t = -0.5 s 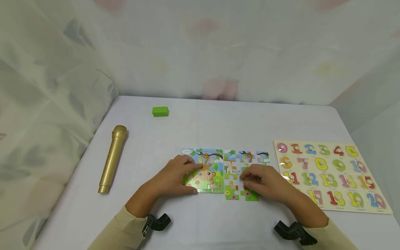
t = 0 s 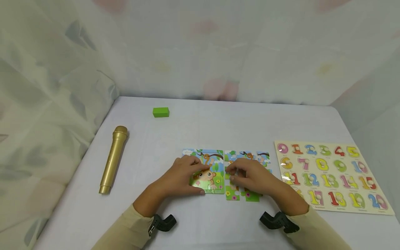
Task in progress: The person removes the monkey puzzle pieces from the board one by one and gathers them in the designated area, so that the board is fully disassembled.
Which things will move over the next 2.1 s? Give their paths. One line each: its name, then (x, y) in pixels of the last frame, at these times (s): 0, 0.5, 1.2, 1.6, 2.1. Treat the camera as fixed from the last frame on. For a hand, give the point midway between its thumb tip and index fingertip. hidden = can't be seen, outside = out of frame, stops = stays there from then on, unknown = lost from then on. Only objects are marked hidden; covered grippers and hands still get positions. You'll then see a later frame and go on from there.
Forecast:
right hand: (225, 176) (213, 176) (212, 178) (213, 177) (222, 177)

